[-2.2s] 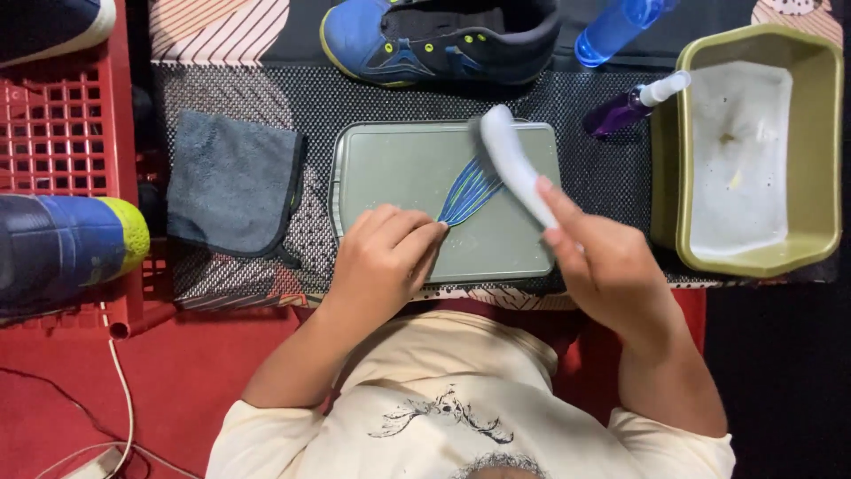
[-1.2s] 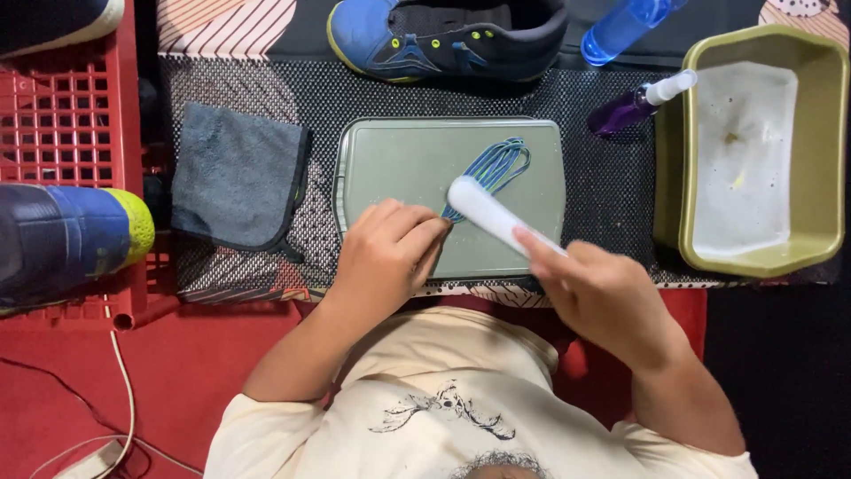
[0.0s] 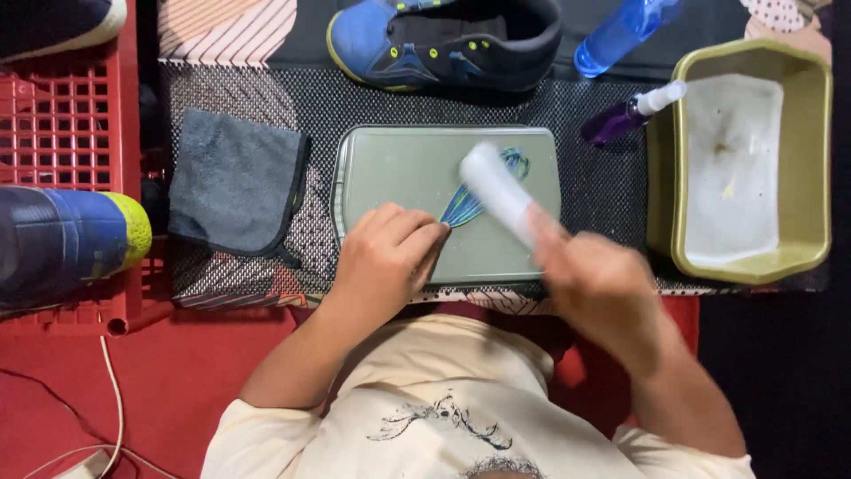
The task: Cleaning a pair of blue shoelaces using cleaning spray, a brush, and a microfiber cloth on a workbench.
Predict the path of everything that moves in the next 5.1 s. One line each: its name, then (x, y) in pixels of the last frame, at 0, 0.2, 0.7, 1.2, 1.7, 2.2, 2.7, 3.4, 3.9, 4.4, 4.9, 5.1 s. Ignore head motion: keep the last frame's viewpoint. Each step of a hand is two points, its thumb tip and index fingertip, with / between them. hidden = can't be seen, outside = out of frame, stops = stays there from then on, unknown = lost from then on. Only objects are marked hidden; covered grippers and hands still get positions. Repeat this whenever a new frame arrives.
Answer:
white scrub brush: (508, 200) (536, 171) (533, 168) (541, 169) (536, 180) (552, 165) (556, 178) (571, 175) (541, 196) (548, 190) (494, 218) (530, 174)
bundle of blue shoelaces: (463, 204) (472, 194) (473, 193) (477, 192) (473, 193) (477, 188) (475, 189) (477, 182) (464, 191) (475, 189) (483, 166) (464, 168)
left hand: (436, 230)/(443, 230) (437, 229)/(444, 229) (439, 229)/(445, 228) (438, 229)/(446, 229) (436, 229)/(444, 230) (434, 230)/(443, 228) (436, 237)/(442, 230) (439, 232)/(440, 232) (421, 223)/(430, 214) (438, 225)/(444, 211) (423, 204)/(427, 200) (425, 208)/(428, 204)
right hand: (536, 262)/(520, 236) (555, 240)/(548, 209) (560, 246)/(540, 207) (562, 239)/(546, 200) (561, 242)/(548, 212) (577, 220)/(567, 181) (581, 230)/(575, 191) (584, 239)/(590, 201) (566, 245)/(564, 208) (573, 244)/(569, 209) (532, 262)/(513, 230) (552, 243)/(536, 208)

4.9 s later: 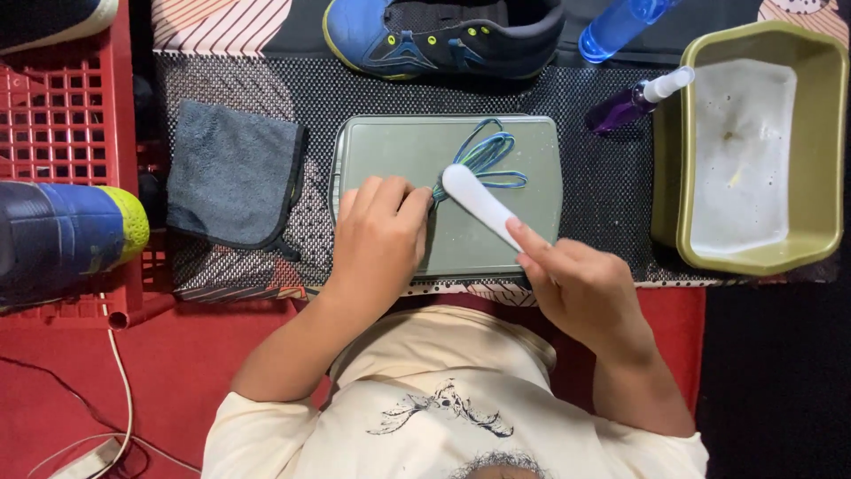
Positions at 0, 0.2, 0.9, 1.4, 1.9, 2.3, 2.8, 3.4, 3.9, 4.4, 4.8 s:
white scrub brush: (493, 213) (530, 168) (498, 201) (518, 181) (549, 164) (496, 200) (479, 221) (491, 206) (514, 190) (531, 167) (490, 212)
bundle of blue shoelaces: (481, 160) (463, 162) (496, 169) (464, 182) (475, 185) (491, 168) (479, 177) (452, 195) (453, 198) (461, 184) (449, 197)
left hand: (421, 199)/(425, 196) (423, 203)/(426, 199) (450, 227)/(439, 208) (435, 217)/(439, 209) (437, 219)/(441, 212) (435, 218)/(440, 211) (429, 222)/(435, 214) (427, 222)/(433, 215) (425, 222)/(429, 220) stops
right hand: (531, 258)/(512, 225) (552, 238)/(535, 203) (530, 254)/(510, 220) (535, 251)/(523, 222) (558, 231)/(547, 207) (545, 227)/(537, 215) (545, 249)/(526, 225) (545, 244)/(536, 214) (542, 247)/(527, 211) (551, 233)/(533, 198) (528, 259)/(510, 222)

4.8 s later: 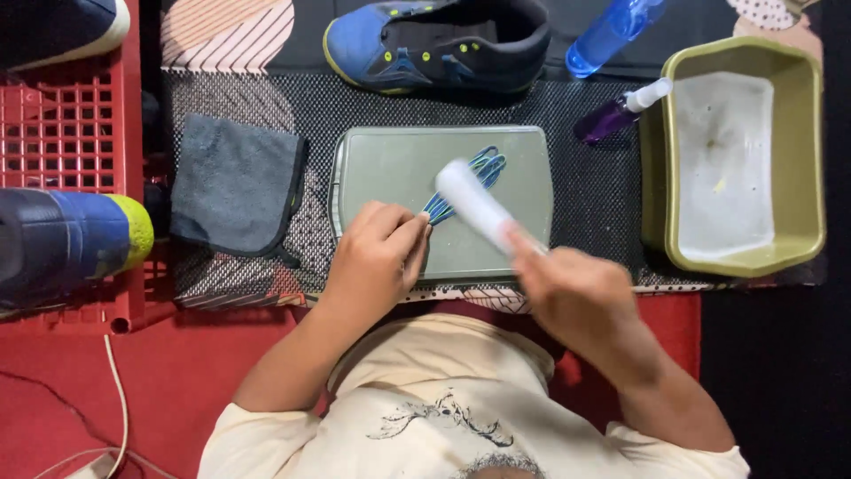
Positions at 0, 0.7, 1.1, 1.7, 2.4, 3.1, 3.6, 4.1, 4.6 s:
white scrub brush: (487, 216) (505, 185) (513, 190) (483, 206) (502, 192) (513, 192) (531, 166) (510, 196) (607, 160)
left hand: (422, 223)/(426, 223) (423, 224)/(429, 223) (422, 226)/(427, 223) (421, 226)/(425, 224) (421, 225)/(425, 222) (420, 227)/(425, 224) (423, 228)/(427, 226) (424, 226)/(427, 224) (432, 205)/(456, 184)
right hand: (524, 261)/(506, 225) (537, 239)/(519, 203) (544, 247)/(528, 219) (522, 254)/(501, 219) (538, 240)/(518, 203) (539, 256)/(522, 228) (552, 235)/(537, 202) (541, 246)/(527, 210) (608, 229)/(622, 188)

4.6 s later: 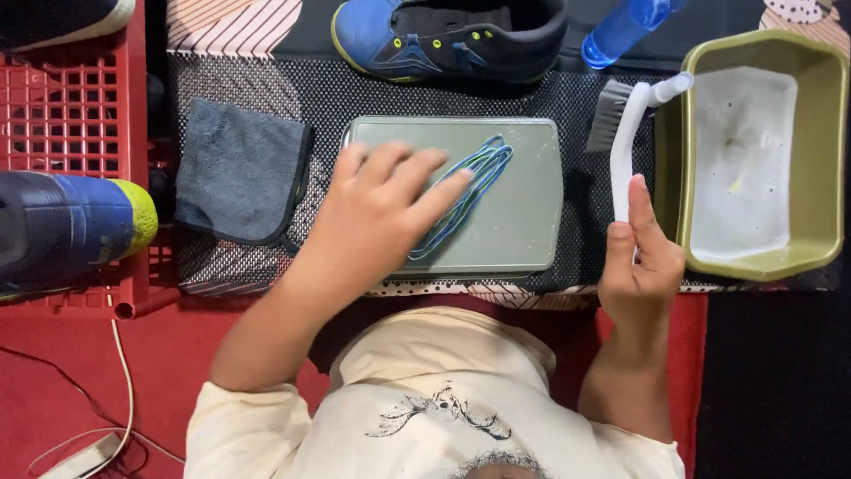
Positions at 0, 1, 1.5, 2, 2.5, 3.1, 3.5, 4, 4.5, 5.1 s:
white scrub brush: (621, 157) (603, 162) (495, 197) (797, 179) (733, 173) (848, 162) (778, 178) (768, 181) (491, 216) (480, 219)
bundle of blue shoelaces: (465, 197) (484, 174) (455, 188) (476, 180) (483, 185) (482, 184) (485, 184) (480, 184) (486, 172) (484, 172)
left hand: (440, 199)/(465, 178) (434, 192)/(430, 192) (434, 223)/(432, 229) (446, 227)/(440, 231) (444, 228)/(440, 230) (444, 228)/(438, 232) (446, 226)/(440, 229) (440, 224)/(436, 224) stops
right hand: (619, 228)/(636, 186) (608, 234)/(617, 192) (535, 244)/(513, 211) (781, 235)/(793, 212) (745, 208)/(759, 193) (813, 223)/(848, 198) (793, 213)/(817, 187) (725, 255)/(751, 218) (530, 256)/(509, 230) (544, 252)/(509, 223)

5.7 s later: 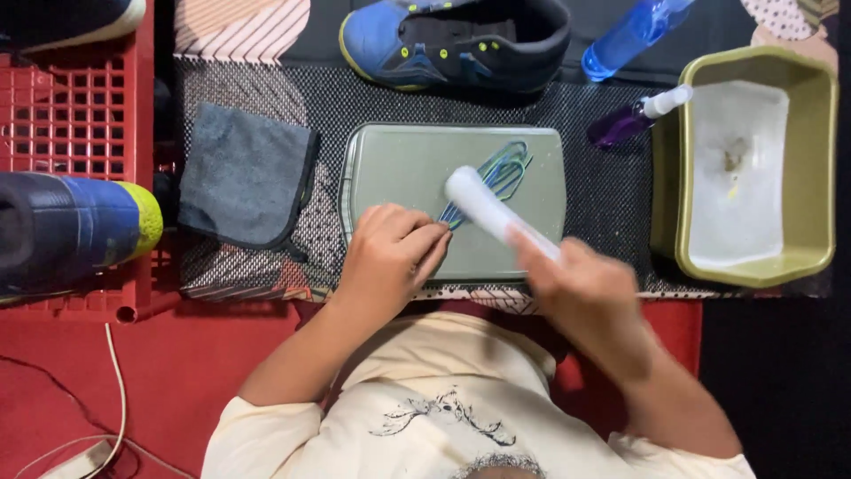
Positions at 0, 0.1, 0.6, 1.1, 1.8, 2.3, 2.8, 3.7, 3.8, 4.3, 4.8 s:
white scrub brush: (495, 217) (540, 173) (531, 194) (489, 235) (559, 177) (492, 231) (513, 219) (491, 238) (542, 190) (493, 233) (573, 168)
bundle of blue shoelaces: (489, 180) (477, 195) (471, 200) (486, 187) (478, 192) (490, 185) (462, 210) (487, 186) (474, 194) (490, 186) (480, 194)
right hand: (544, 258)/(519, 229) (560, 242)/(539, 209) (559, 250)/(541, 220) (551, 270)/(519, 242) (581, 245)/(564, 208) (542, 276)/(536, 243) (537, 275)/(519, 246) (551, 267)/(527, 237) (574, 244)/(557, 208) (546, 262)/(531, 246) (573, 234)/(574, 221)

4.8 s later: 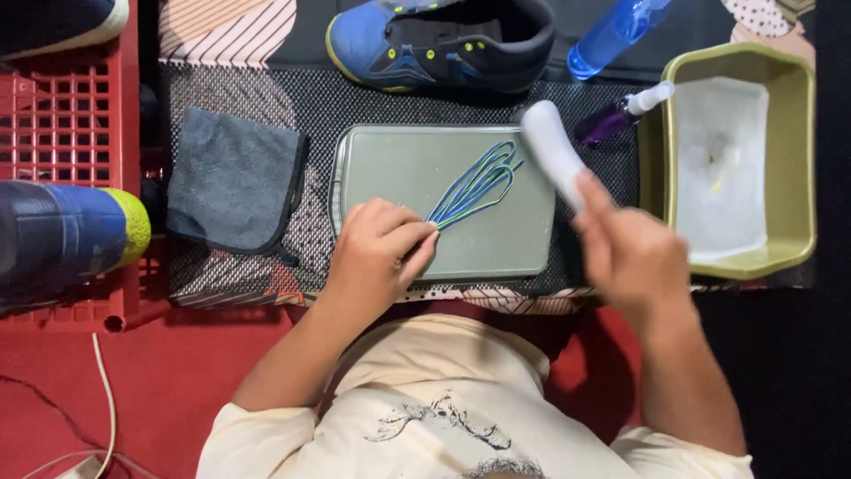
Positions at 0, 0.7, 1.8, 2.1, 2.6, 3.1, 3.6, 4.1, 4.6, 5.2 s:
white scrub brush: (562, 162) (510, 213) (536, 174) (533, 177) (523, 183) (482, 221) (537, 176) (509, 186) (475, 228) (492, 219)
bundle of blue shoelaces: (471, 190) (456, 207) (466, 190) (465, 192) (461, 194) (479, 181) (467, 193) (459, 196) (476, 183) (479, 177)
right hand: (564, 228)/(564, 215) (540, 261)/(525, 233) (555, 239)/(541, 207) (556, 241)/(536, 203) (550, 235)/(531, 197) (538, 255)/(523, 219) (563, 237)/(544, 199) (549, 236)/(530, 200) (530, 261)/(512, 228) (534, 259)/(514, 220)

